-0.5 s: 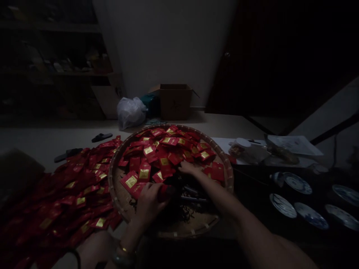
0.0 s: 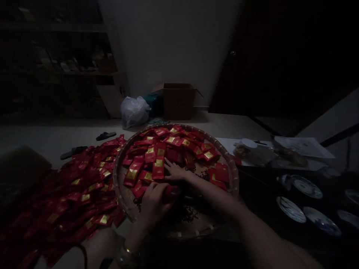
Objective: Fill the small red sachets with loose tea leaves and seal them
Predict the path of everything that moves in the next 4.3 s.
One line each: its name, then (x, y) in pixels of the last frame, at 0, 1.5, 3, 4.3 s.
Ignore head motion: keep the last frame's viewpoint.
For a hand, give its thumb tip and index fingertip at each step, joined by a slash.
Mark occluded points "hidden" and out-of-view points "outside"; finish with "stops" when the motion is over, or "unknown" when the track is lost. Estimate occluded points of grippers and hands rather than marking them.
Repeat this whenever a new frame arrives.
red sachet with gold label: (171, 193) (163, 188) hidden (167, 186)
left hand: (172, 196)/(171, 187) (163, 191)/(165, 180) unknown
right hand: (162, 179)/(160, 164) (182, 223)/(165, 201) (168, 179)/(165, 168) (170, 192)/(172, 191)

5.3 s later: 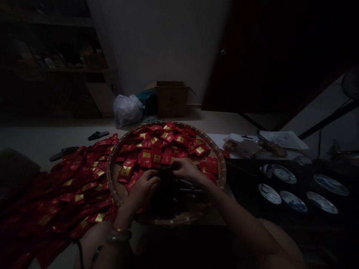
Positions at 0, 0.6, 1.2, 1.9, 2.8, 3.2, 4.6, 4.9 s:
left hand: (156, 182)/(160, 182) (158, 181)/(162, 177) (165, 193)/(167, 182) (164, 181)/(163, 175) (157, 173)/(156, 176) (156, 173)/(156, 174) (167, 188)/(164, 181) (167, 186)/(165, 177)
right hand: (172, 173)/(167, 170) (162, 184)/(163, 185) (161, 175)/(169, 179) (161, 178)/(161, 178) (162, 178)/(162, 174) (159, 177)/(160, 176) (161, 181)/(163, 180) (165, 177)/(166, 176)

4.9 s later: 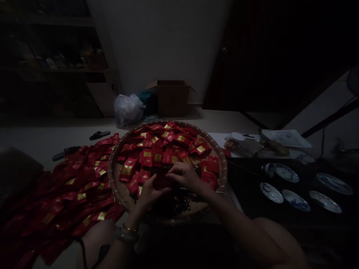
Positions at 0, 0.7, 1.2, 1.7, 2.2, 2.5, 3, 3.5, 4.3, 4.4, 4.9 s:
red sachet with gold label: (162, 181) (162, 182) (162, 183) (164, 189) (165, 189) (165, 189) (163, 192) (164, 193) (168, 193) (168, 193) (166, 185)
metal tea scoop: (189, 189) (189, 189) (184, 172) (174, 178) (172, 177) (172, 178) (172, 177) (180, 170) (181, 177) (181, 177) (182, 181)
left hand: (168, 185)/(166, 176) (169, 187)/(167, 179) (170, 187)/(167, 180) (172, 193)/(171, 186) (172, 194)/(171, 187) (172, 193)/(172, 185) (172, 185)/(171, 179) (165, 179)/(166, 178) (164, 179)/(165, 184) (165, 178)/(162, 183) (171, 190)/(171, 180)
right hand: (166, 176)/(167, 175) (171, 176)/(170, 171) (183, 183)/(181, 171) (172, 186)/(169, 176) (173, 185)/(170, 175) (173, 184)/(169, 176) (173, 183)/(169, 176) (182, 180)/(180, 169) (171, 179)/(171, 181) (172, 179)/(171, 181) (188, 188)/(186, 177)

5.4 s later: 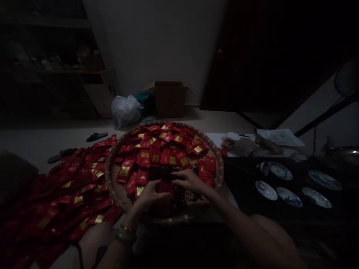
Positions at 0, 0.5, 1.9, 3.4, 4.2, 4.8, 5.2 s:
red sachet with gold label: (165, 191) (161, 192) (143, 158) stops
metal tea scoop: (170, 177) (169, 177) (179, 189) stops
left hand: (170, 194)/(171, 186) (167, 186)/(167, 183) (139, 172)/(139, 167) (160, 178)/(164, 181) (161, 177)/(164, 183) (159, 179)/(163, 176) (164, 185)/(165, 174)
right hand: (171, 183)/(168, 175) (172, 185)/(169, 175) (176, 155)/(174, 155) (160, 171)/(153, 164) (165, 180)/(164, 183) (160, 183)/(163, 192) (161, 175)/(154, 184)

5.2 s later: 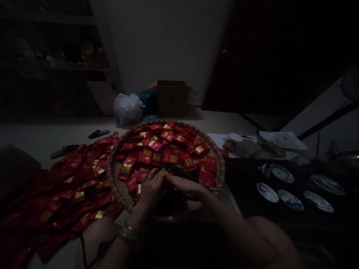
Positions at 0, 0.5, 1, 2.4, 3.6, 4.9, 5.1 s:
red sachet with gold label: (164, 182) (156, 174) (153, 172) (157, 177) (159, 179) (158, 192) (156, 190)
left hand: (165, 183)/(167, 172) (159, 177)/(154, 167) (157, 175)/(150, 163) (160, 178)/(156, 171) (164, 185)/(163, 179) (161, 175)/(156, 176) (158, 173)/(155, 170)
right hand: (162, 173)/(155, 182) (167, 166)/(166, 160) (164, 189)/(154, 178) (159, 171)/(157, 173) (158, 185)/(161, 186) (163, 177)/(162, 177) (161, 170)/(163, 162)

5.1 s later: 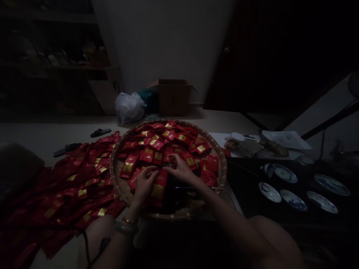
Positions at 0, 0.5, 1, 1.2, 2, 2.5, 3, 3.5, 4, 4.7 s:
red sachet with gold label: (158, 188) (162, 189) (160, 181) (160, 177) (162, 175) (163, 181) (163, 183) (164, 183) (161, 191) (160, 188)
metal tea scoop: (183, 188) (183, 188) (183, 188) (183, 188) (182, 180) (173, 169) (170, 169) (170, 170) (169, 172) (182, 181)
left hand: (160, 171)/(157, 169) (164, 174)/(161, 178) (168, 184)/(166, 178) (168, 183)/(167, 180) (170, 185)/(167, 180) (171, 189)/(170, 181) (170, 189)/(170, 183) (172, 190)/(170, 182) (162, 170)/(167, 175) (164, 176)/(163, 173)
right hand: (163, 169)/(165, 160) (163, 169)/(164, 174) (163, 179)/(161, 178) (164, 176)/(163, 176) (183, 193)/(180, 176) (170, 175)/(167, 167) (166, 174)/(164, 167) (166, 174)/(164, 169) (165, 176)/(164, 173) (182, 187)/(182, 179)

